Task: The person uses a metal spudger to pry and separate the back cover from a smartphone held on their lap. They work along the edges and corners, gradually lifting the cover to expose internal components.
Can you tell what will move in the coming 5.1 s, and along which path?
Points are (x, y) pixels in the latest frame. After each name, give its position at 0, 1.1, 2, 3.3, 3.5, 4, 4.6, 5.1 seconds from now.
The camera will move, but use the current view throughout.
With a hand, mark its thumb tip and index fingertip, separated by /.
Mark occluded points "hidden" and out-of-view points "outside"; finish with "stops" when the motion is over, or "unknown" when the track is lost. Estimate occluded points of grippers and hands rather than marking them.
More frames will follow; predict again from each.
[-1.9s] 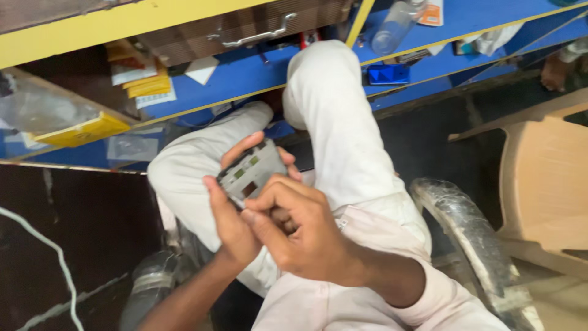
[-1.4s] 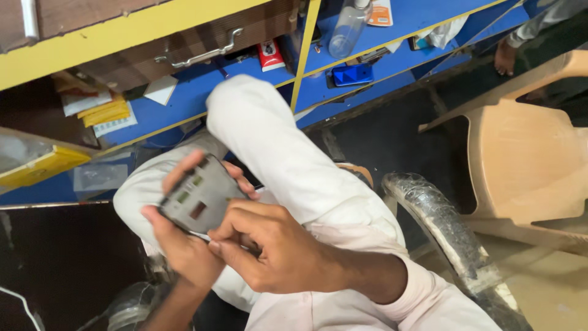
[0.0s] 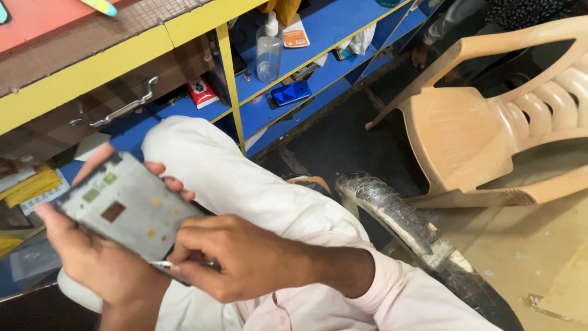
opened smartphone with gray metal frame: (136, 211) (181, 195) (230, 196) (241, 205) (239, 205) (238, 208) (252, 214) (248, 219)
thin metal tweezers used as a spudger: (198, 265) hidden hidden (252, 224) (247, 217) (259, 228) (252, 195) (250, 206)
left hand: (36, 212)/(110, 156) (93, 183)/(161, 133) (156, 170)/(214, 140) (177, 166)/(232, 147) (175, 168)/(228, 148) (173, 165)/(230, 145) (206, 177)/(251, 150) (200, 173)/(248, 160)
right hand: (180, 274)/(186, 269) (222, 272)/(219, 264) (221, 226)/(217, 220) (248, 229)/(234, 232) (238, 220)/(228, 222) (252, 234)/(235, 238) (232, 183)/(229, 184) (239, 204)/(231, 204)

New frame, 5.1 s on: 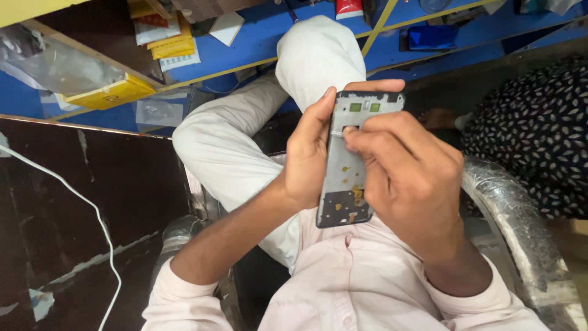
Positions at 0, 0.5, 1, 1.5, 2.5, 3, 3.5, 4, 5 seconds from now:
thin metal tweezers used as a spudger: (372, 147) (375, 148) (371, 147) (375, 145) (396, 130) (395, 140) (384, 142) (390, 141) (404, 133)
left hand: (330, 90)/(387, 96) (331, 95)/(389, 97) (333, 96)/(392, 102) (339, 94)/(394, 105) (340, 90)/(393, 113) (329, 82)/(401, 93) (310, 89)/(391, 91) (312, 96)/(393, 89) (321, 95)/(393, 89)
right hand: (359, 139)/(356, 136) (358, 130)/(358, 128) (365, 140)/(354, 132) (365, 130)/(362, 129) (370, 116)/(378, 111) (398, 135)/(389, 122) (376, 135)/(381, 130) (381, 131)/(390, 124) (397, 112)/(403, 123)

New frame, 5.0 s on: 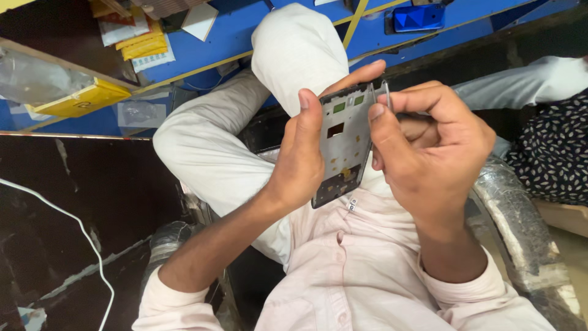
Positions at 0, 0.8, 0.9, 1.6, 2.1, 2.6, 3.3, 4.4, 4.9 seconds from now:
opened smartphone with gray metal frame: (345, 144) (339, 141) (340, 141) (345, 162) (337, 155) (335, 142) (327, 137) (336, 151) (291, 121)
thin metal tweezers used as a spudger: (388, 124) (384, 138) (383, 138) (361, 157) (376, 148) (389, 140) (373, 183) (403, 184) (303, 195)
left hand: (297, 91)/(374, 78) (299, 107)/(368, 83) (301, 104)/(369, 82) (315, 109)/(381, 106) (312, 88)/(377, 101) (299, 72)/(359, 65) (263, 68)/(351, 63) (244, 67)/(364, 79) (199, 83)/(301, 83)
right hand: (380, 103)/(387, 113) (372, 96)/(383, 112) (371, 96)/(385, 112) (340, 132)/(357, 134) (340, 152)/(337, 144) (343, 153)/(328, 145) (331, 195)/(316, 185) (338, 187)/(335, 173) (274, 179)/(277, 156)

